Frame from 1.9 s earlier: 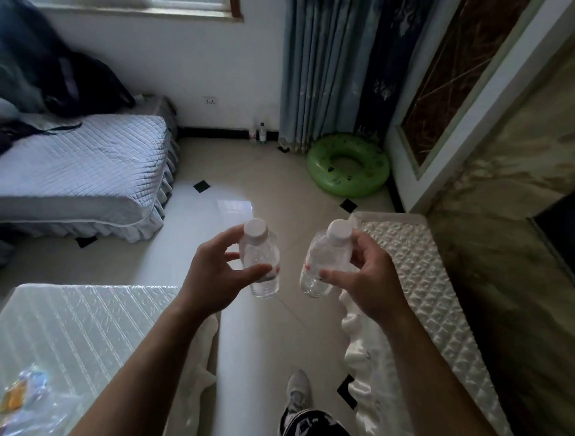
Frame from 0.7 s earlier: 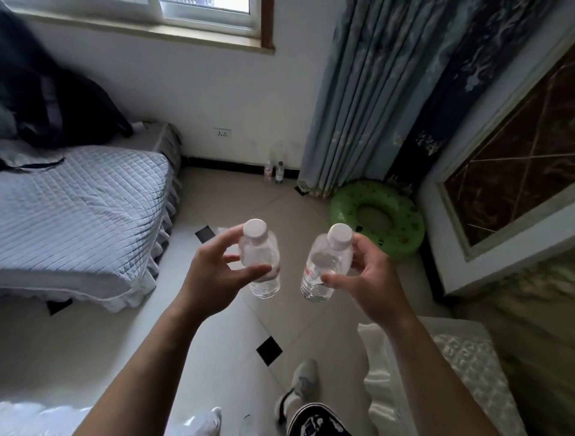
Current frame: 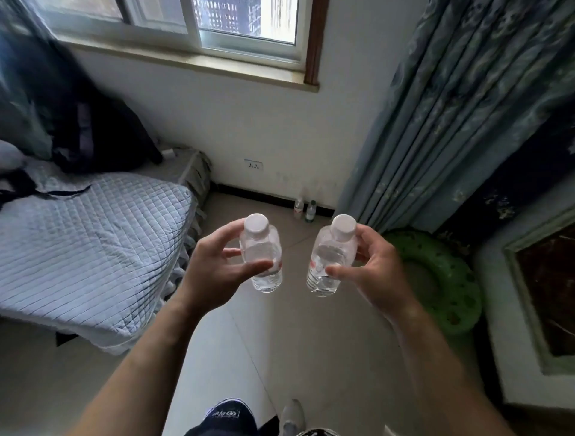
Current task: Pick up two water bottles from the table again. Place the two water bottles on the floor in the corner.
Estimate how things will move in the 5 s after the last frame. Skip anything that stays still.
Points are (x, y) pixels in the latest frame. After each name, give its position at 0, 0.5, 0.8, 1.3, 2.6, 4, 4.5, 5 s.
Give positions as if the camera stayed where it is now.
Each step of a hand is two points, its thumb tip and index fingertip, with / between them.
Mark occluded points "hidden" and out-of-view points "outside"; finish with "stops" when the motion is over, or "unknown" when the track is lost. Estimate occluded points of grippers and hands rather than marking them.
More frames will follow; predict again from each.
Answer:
clear water bottle with white cap: (262, 253) (216, 158) (209, 124) (235, 94) (254, 130) (269, 198) stops
clear water bottle with white cap: (332, 256) (268, 168) (257, 137) (269, 99) (269, 135) (280, 201) stops
left hand: (273, 261)/(260, 221) (222, 159)/(214, 130) (214, 122)/(209, 101) (239, 92)/(236, 76) (255, 129)/(257, 123) (269, 200)/(271, 193) (270, 199)/(271, 189) (264, 164)/(260, 156)
right hand: (324, 271)/(338, 228) (261, 177)/(272, 149) (252, 144)/(263, 122) (264, 104)/(272, 89) (263, 136)/(271, 129) (278, 202)/(281, 197) (276, 201)/(282, 195) (273, 168)/(281, 168)

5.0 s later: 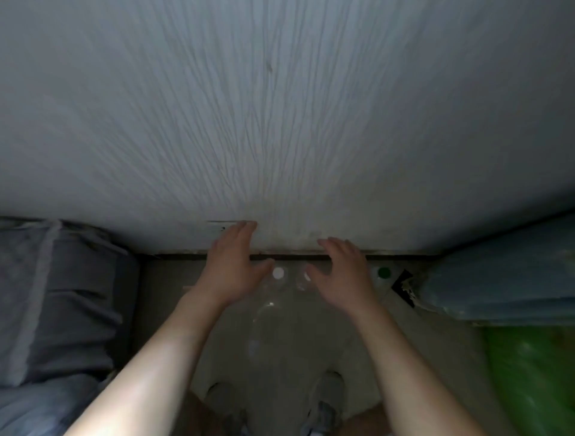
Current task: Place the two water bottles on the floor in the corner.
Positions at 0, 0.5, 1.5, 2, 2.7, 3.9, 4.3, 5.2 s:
left hand: (274, 260)/(251, 223) (288, 68)/(242, 18) unknown
right hand: (307, 265)/(319, 244) (472, 134)/(429, 133) unknown

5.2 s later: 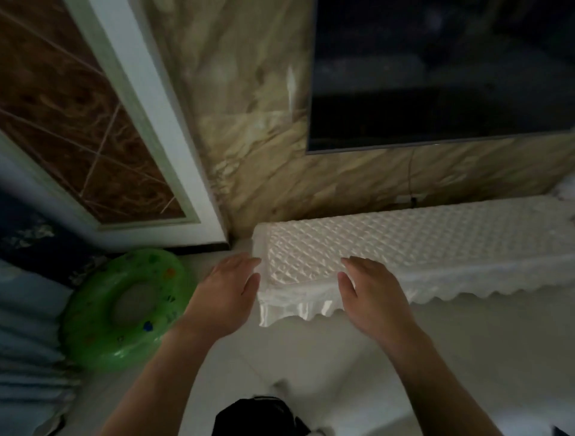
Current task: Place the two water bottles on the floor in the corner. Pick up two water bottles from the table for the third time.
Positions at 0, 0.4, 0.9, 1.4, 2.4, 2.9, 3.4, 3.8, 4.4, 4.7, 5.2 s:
left hand: (255, 274)/(258, 265) (334, 225)/(331, 217) (412, 188)/(402, 188) (539, 177)/(510, 179) outside outside outside outside outside outside outside
right hand: (342, 273)/(343, 270) (406, 233)/(401, 229) (470, 197)/(463, 194) outside outside outside outside outside outside outside outside

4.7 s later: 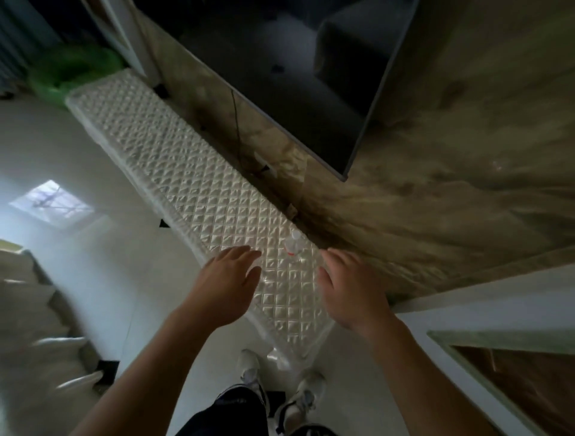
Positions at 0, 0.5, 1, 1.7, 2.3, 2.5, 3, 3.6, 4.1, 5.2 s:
clear water bottle with white cap and red label: (251, 267) (251, 267) (251, 267) (251, 265) (244, 245) (238, 229) (189, 193) (154, 200) (42, 271) outside
clear water bottle with white cap and red label: (293, 245) (293, 245) (293, 245) (294, 243) (292, 229) (286, 214) (247, 183) (257, 177) (195, 199) outside
left hand: (259, 265)/(261, 247) (244, 263)/(241, 242) (259, 274)/(237, 243) (259, 274)/(253, 252) (255, 258)/(247, 229) (248, 246)/(240, 212) (210, 211)/(189, 160) (191, 215)/(148, 155) (88, 276)/(17, 211) outside
right hand: (320, 262)/(319, 244) (287, 259)/(286, 242) (289, 253)/(308, 233) (282, 245)/(296, 237) (281, 233)/(294, 220) (275, 221)/(287, 205) (229, 192)/(245, 155) (237, 194)/(249, 121) (182, 228)/(175, 153) outside

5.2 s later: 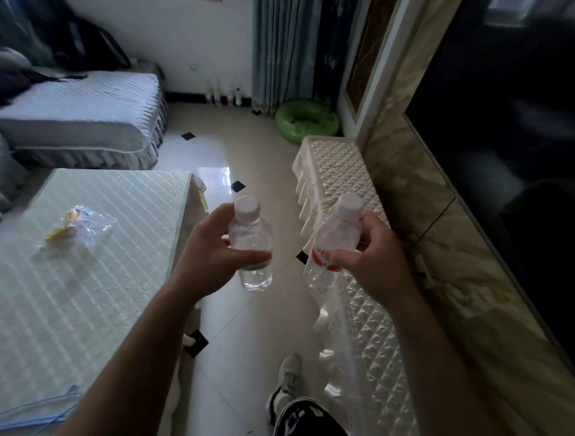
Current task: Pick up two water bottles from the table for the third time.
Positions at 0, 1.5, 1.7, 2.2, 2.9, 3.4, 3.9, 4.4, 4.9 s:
clear water bottle with white cap and red label: (252, 245) (215, 50) (223, 39) (232, 15) outside outside outside outside outside
clear water bottle with white cap and red label: (333, 243) (253, 66) (255, 57) (257, 29) (228, 8) outside outside outside outside
left hand: (272, 258)/(255, 213) (226, 68)/(220, 50) (231, 53)/(226, 40) (238, 27)/(231, 18) (212, 3)/outside outside outside outside outside
right hand: (320, 255)/(336, 219) (249, 73)/(253, 58) (251, 63)/(255, 50) (255, 34)/(255, 24) (226, 12)/(228, 5) outside outside outside outside

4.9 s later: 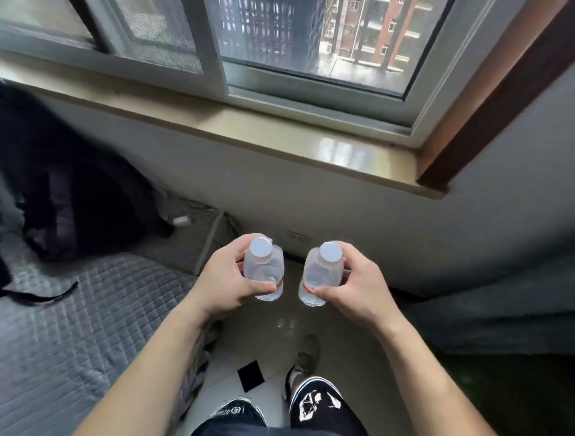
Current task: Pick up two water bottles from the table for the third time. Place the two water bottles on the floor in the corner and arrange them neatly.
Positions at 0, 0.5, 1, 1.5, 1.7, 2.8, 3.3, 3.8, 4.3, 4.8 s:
clear water bottle with white cap and red label: (264, 270) (264, 230) (266, 253) (268, 262) stops
clear water bottle with white cap and red label: (322, 274) (297, 244) (286, 261) (284, 267) (285, 267) (284, 268) (282, 268) (283, 268) (285, 267) (286, 264)
left hand: (273, 288)/(269, 245) (269, 246)/(269, 221) (271, 260)/(272, 249) (271, 269)/(272, 258) (272, 268)/(273, 258) (274, 267)/(277, 252) (275, 257)/(278, 248) (275, 260)/(274, 255) (273, 258)/(273, 255) (270, 256)/(276, 254)
right hand: (315, 289)/(319, 252) (291, 252)/(296, 228) (281, 262)/(284, 257) (277, 269)/(282, 260) (279, 269)/(284, 260) (280, 272)/(286, 257) (283, 269)/(283, 253) (283, 268)/(281, 260) (286, 265)/(284, 260) (286, 262)/(285, 256)

